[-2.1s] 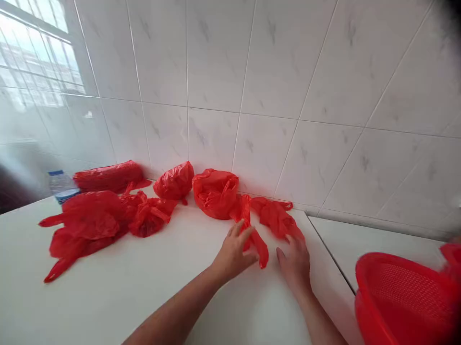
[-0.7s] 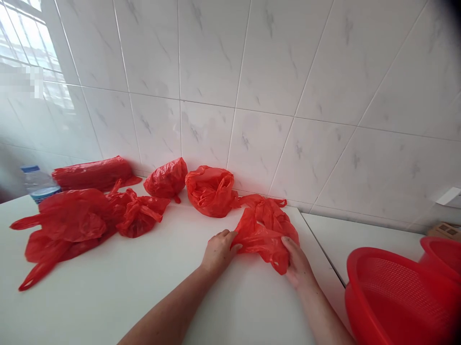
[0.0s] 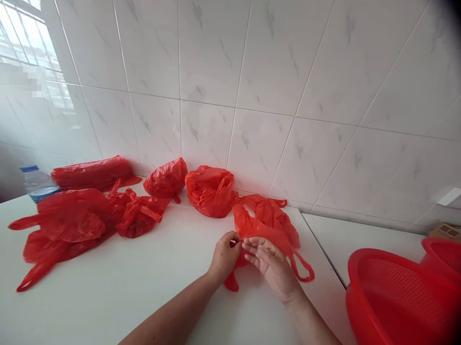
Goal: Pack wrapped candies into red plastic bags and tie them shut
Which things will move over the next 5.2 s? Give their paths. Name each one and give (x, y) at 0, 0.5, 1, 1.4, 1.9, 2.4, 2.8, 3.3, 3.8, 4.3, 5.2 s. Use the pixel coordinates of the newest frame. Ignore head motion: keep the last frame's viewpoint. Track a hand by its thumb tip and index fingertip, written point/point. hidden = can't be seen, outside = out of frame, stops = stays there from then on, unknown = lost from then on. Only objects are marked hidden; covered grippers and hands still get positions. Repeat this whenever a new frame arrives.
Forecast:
red plastic bag: (261, 241) (252, 234) (248, 247) (236, 257) (251, 262) (244, 296) (247, 286) (253, 295) (251, 289) (247, 292) (245, 272)
left hand: (245, 241)/(241, 246) (216, 209)/(221, 217) (248, 253)/(252, 255) (219, 252)/(232, 238) (217, 284)/(244, 256) (241, 285)/(252, 260) (237, 266)/(247, 256) (218, 332)/(257, 292) (241, 293)/(247, 284) (231, 311)/(237, 263) (221, 256)/(225, 250)
right hand: (260, 247)/(251, 243) (270, 243)/(270, 237) (262, 251)/(260, 251) (265, 285)/(254, 276) (266, 253)/(263, 243) (266, 286)/(260, 267) (268, 262)/(265, 258) (259, 265)/(257, 248) (275, 236)/(270, 245) (256, 255)/(255, 255) (322, 237)/(326, 226)

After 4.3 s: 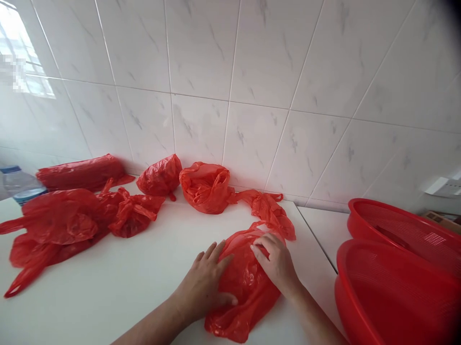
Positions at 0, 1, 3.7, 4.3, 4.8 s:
red plastic bag: (243, 286) (242, 266) stops
brown and gold wrapped candies: hidden hidden outside outside (365, 292)
left hand: (228, 304)/(234, 257) (218, 252)/(222, 246) (217, 257)/(223, 242) (219, 255)/(227, 246) (220, 255)/(226, 245)
right hand: (252, 249)/(251, 249) (317, 229)/(320, 218) unknown

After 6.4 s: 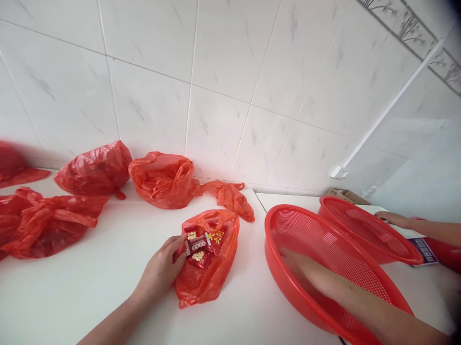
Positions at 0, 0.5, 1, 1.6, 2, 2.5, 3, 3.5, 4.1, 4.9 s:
red plastic bag: (207, 257) (208, 256) (206, 256) (209, 256) (208, 256) (206, 261) (203, 251) (217, 244) (219, 266) (215, 258)
red polka-dot wrapped candy: hidden hidden (290, 231) (212, 251) (212, 251) (212, 251) (214, 248) hidden hidden hidden
left hand: (183, 251)/(191, 236) (183, 251)/(190, 237) (184, 251)/(191, 236) (180, 251)/(192, 237) (181, 251)/(191, 236) (193, 261)/(195, 243) (155, 248)/(169, 246) (171, 172)/(170, 174) (222, 227)/(228, 211) (202, 215)/(206, 222)

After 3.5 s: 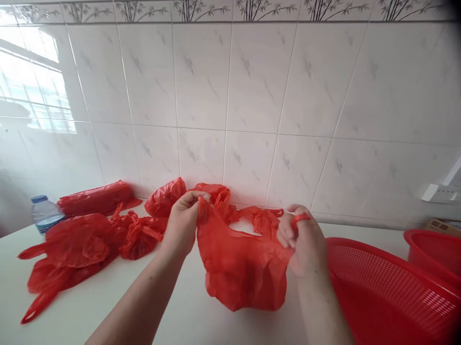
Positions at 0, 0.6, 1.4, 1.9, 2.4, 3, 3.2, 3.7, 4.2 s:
red plastic bag: (243, 264) (248, 288) (248, 285) (248, 283) (251, 286) (181, 273) (137, 249) (111, 270) (111, 270)
red plastic bag: (261, 219) (261, 219) (261, 219) (261, 219) (261, 219) (263, 226) (265, 226) (248, 237) (213, 248)
left hand: (210, 199)/(209, 201) (250, 250)/(255, 234) (235, 238)/(239, 245) (218, 268)/(220, 272) (235, 261)/(233, 246) (174, 258)/(191, 249) (135, 243)/(145, 226) (223, 262)/(219, 243) (211, 249)/(214, 249)
right hand: (292, 211)/(289, 215) (244, 234)/(244, 239) (252, 237)/(245, 233) (267, 231)/(262, 227) (272, 238)/(269, 238) (272, 247)/(277, 232) (271, 248)/(277, 234) (249, 272)/(246, 274) (241, 308)/(236, 308)

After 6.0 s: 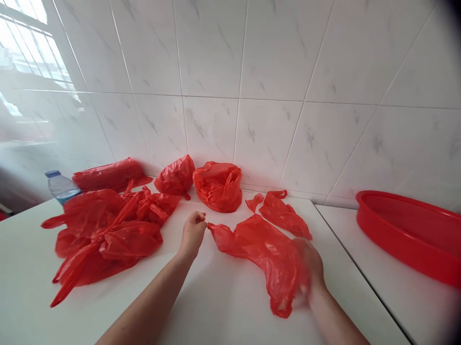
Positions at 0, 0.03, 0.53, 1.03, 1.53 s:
red plastic bag: (265, 254) (269, 256) (272, 261) (264, 268) (263, 270)
left hand: (213, 217)/(214, 214) (215, 214)/(215, 211) (261, 210)/(259, 205) (249, 221)/(249, 211) (251, 224)/(251, 218)

